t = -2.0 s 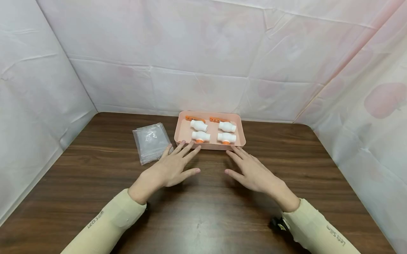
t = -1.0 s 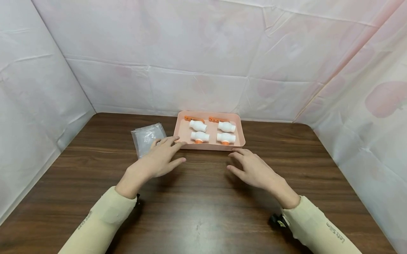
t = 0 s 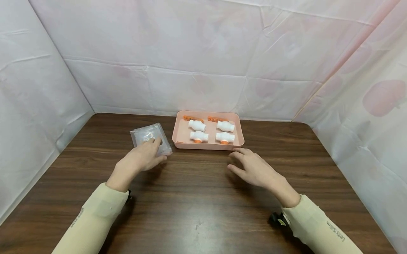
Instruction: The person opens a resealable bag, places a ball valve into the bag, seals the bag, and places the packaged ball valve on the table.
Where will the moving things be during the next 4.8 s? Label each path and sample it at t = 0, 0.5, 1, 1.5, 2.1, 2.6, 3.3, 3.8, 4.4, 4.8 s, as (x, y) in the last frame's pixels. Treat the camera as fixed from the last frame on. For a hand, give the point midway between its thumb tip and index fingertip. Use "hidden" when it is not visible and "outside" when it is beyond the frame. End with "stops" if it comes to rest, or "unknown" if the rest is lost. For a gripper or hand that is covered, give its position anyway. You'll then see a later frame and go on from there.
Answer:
clear resealable plastic bag: (150, 138) (150, 139) (146, 142) (150, 147) (152, 148) (152, 149) (153, 149) (153, 148) (157, 148) (164, 148)
left hand: (161, 151) (160, 157) (161, 153) (152, 145) (151, 151) (157, 152) (152, 151) (155, 150) (158, 148) (166, 150)

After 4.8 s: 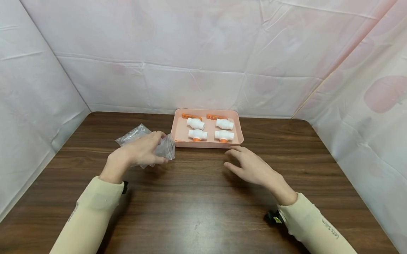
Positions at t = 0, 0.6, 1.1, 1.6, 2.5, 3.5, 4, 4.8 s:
clear resealable plastic bag: (162, 148) (176, 151) (188, 155) (196, 159) (205, 162) stops
left hand: (164, 149) (177, 152) (190, 157) (198, 162) (207, 164) (202, 164) stops
right hand: (225, 160) (219, 161) (213, 163) (210, 164) (214, 163) (218, 159) (215, 158) (212, 160)

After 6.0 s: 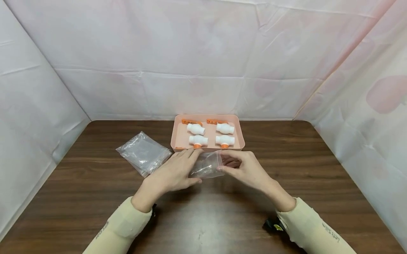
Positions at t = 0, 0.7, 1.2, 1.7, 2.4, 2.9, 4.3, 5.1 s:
right hand: (217, 163) (218, 164) (217, 163) (218, 163) (217, 163) (217, 166) (228, 147) (231, 137)

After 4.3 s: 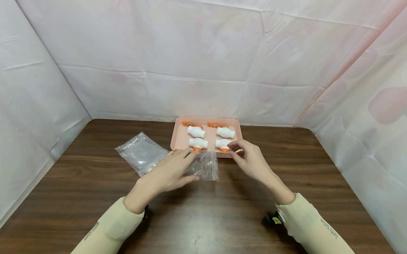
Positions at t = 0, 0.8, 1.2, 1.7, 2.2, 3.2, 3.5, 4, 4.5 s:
clear resealable plastic bag: (202, 166) (199, 165) (199, 166) (199, 165) (198, 164) (194, 159) stops
white ball valve with orange handle: (223, 145) (223, 145) (225, 145) (225, 143) (225, 140) (232, 136) (231, 138) (230, 140) (223, 146)
left hand: (199, 167) (195, 167) (195, 167) (195, 167) (193, 166) (190, 160) stops
right hand: (228, 151) (231, 141) (228, 145) (230, 142) (229, 138) (238, 135) (238, 137) (237, 139) (231, 145)

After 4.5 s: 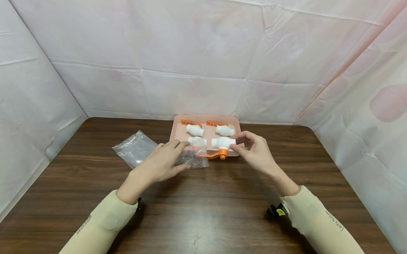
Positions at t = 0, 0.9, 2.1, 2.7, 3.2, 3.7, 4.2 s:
white ball valve with orange handle: (223, 145) (216, 150) (209, 150) (209, 151) (207, 152) (205, 154) (205, 154)
left hand: (188, 157) (193, 157) (198, 155) (200, 155) (202, 158) (205, 159) (206, 159)
right hand: (231, 144) (224, 150) (218, 151) (218, 152) (215, 153) stops

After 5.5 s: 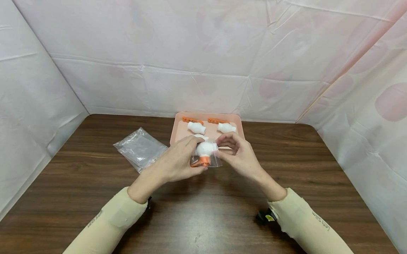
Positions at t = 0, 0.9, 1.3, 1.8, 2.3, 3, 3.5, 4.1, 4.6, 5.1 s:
clear resealable plastic bag: (202, 156) (201, 154) (202, 153) (206, 156) (208, 156) (211, 157) (211, 158) (214, 159) stops
white ball valve with orange handle: (205, 151) (204, 149) (205, 147) (207, 148) (207, 152) (208, 153) (208, 155) (210, 156) (208, 155) (211, 158)
left hand: (204, 155) (202, 151) (205, 151) (205, 148) (198, 138) (199, 142) (198, 142) (201, 142) (200, 143) (202, 146)
right hand: (216, 148) (212, 155) (215, 149) (221, 143) (222, 141) (224, 141) (224, 142) (224, 142) (223, 143) (219, 145)

